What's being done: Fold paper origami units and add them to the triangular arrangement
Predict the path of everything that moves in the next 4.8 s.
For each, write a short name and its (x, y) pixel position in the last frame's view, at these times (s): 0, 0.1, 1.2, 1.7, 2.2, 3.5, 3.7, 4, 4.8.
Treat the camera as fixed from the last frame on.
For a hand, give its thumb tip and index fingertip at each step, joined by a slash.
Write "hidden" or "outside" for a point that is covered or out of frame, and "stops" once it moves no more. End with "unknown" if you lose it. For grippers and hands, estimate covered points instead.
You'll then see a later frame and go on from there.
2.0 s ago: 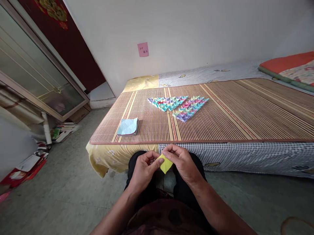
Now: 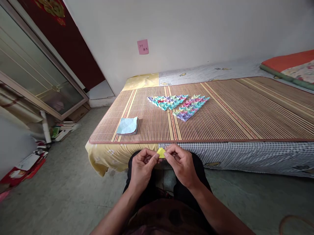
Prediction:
yellow origami paper: (161, 153) (161, 153) (161, 156) (161, 159) (161, 160) (159, 154) (159, 152) (161, 152) (165, 157)
left hand: (161, 153)/(159, 159) (161, 153)/(158, 158) (158, 154)/(161, 157) (162, 155)/(158, 157) (160, 154)/(158, 158) (157, 152)/(156, 155) (156, 151)/(155, 153) (157, 154)/(158, 155) (163, 152)/(162, 160)
right hand: (165, 152)/(167, 158) (165, 152)/(167, 158) (163, 153)/(161, 152) (165, 151)/(162, 152) (164, 153)/(170, 162) (159, 159)/(163, 167) (161, 154)/(163, 159) (165, 150)/(164, 155) (165, 147)/(160, 153)

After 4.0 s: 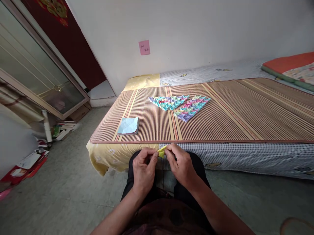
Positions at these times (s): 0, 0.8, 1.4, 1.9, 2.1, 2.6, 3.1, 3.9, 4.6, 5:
yellow origami paper: (162, 151) (166, 157) (164, 153) (162, 152) (162, 152) (161, 155) (160, 158) (161, 160) (161, 157) (164, 157)
left hand: (158, 153)/(159, 155) (164, 152)/(163, 160) (164, 155)/(157, 155) (159, 154)/(159, 155) (161, 155)/(158, 155) (159, 155)/(158, 157) (160, 153)/(159, 154) (163, 154)/(163, 156) (161, 152)/(161, 152) (160, 151)/(160, 155)
right hand: (166, 150)/(165, 155) (166, 147)/(161, 153) (167, 147)/(164, 150) (167, 149)/(160, 148) (167, 149)/(160, 148) (164, 152)/(157, 152) (164, 152)/(164, 158) (164, 153)/(163, 156) (161, 156)/(159, 153) (165, 156)/(158, 154)

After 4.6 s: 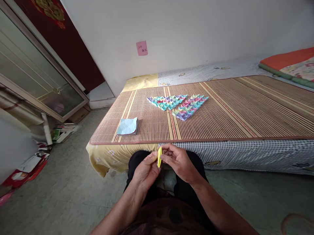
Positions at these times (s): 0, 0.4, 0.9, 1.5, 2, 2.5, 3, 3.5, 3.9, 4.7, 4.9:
yellow origami paper: (159, 157) (162, 156) (165, 153) (159, 152) (158, 150) (157, 152) (156, 151) (156, 148) (157, 148) (158, 149) (160, 153)
left hand: (160, 152)/(160, 151) (158, 151)/(158, 155) (166, 156)/(163, 156) (158, 153)/(156, 153) (160, 153)/(158, 152) (157, 150)/(158, 150) (156, 150)/(156, 150) (155, 150)/(154, 150) (158, 152)/(157, 153) (158, 151)/(155, 147) (161, 153)/(160, 149)
right hand: (159, 156)/(158, 152) (163, 155)/(157, 154) (168, 152)/(161, 152) (164, 152)/(161, 153) (163, 152)/(159, 154) (161, 149)/(161, 155) (159, 151)/(159, 157) (162, 151)/(157, 152) (162, 150)/(161, 154) (161, 150)/(162, 149) (164, 150)/(162, 149)

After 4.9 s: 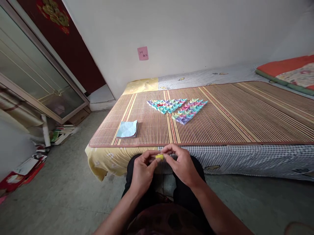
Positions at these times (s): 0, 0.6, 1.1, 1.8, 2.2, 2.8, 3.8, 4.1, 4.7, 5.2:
left hand: (161, 157)/(160, 153) (159, 154)/(156, 156) (160, 156)/(160, 152) (159, 155)/(156, 159) (161, 155)/(155, 153) (162, 156)/(159, 164) (163, 158)/(159, 168) (161, 158)/(158, 171) (159, 159)/(157, 162) (161, 159)/(158, 163)
right hand: (164, 154)/(162, 153) (160, 156)/(161, 159) (164, 155)/(161, 157) (163, 156)/(164, 161) (164, 154)/(165, 159) (162, 155)/(162, 162) (161, 161)/(169, 172) (162, 162)/(169, 173) (163, 164)/(170, 174) (164, 159)/(162, 159)

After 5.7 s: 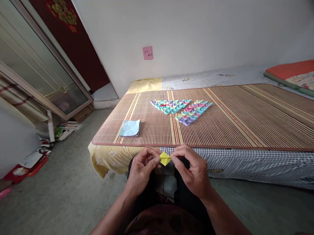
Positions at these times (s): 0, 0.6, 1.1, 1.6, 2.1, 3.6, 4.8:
yellow origami paper: (165, 159) (164, 156) (163, 158) (160, 156) stops
left hand: (161, 157)/(159, 160) (161, 154)/(165, 149) (164, 154)/(167, 151) (164, 154)/(167, 150) (163, 152)/(165, 151) (159, 151)/(160, 151) (161, 151)/(162, 152)
right hand: (174, 155)/(171, 160) (174, 157)/(169, 160) (166, 158)/(162, 161) (166, 157)/(163, 159) (165, 157)/(162, 160) (163, 155)/(160, 157) (165, 154)/(162, 157)

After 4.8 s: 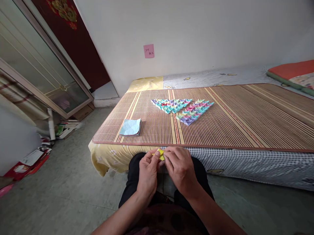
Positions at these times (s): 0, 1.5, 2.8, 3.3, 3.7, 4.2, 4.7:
yellow origami paper: (161, 155) (161, 155) (156, 164) (162, 163) (162, 165) (161, 163) (160, 163)
left hand: (162, 150)/(162, 152) (168, 154)/(171, 153) (159, 156)/(160, 154) (158, 152)/(164, 153) (157, 151)/(168, 152) (159, 151)/(164, 152) (158, 151)/(163, 152)
right hand: (165, 153)/(162, 156) (165, 154)/(162, 158) (158, 161)/(154, 164) (164, 160)/(161, 162) (170, 156)/(167, 158) (163, 160)/(158, 159) (164, 162)/(159, 162)

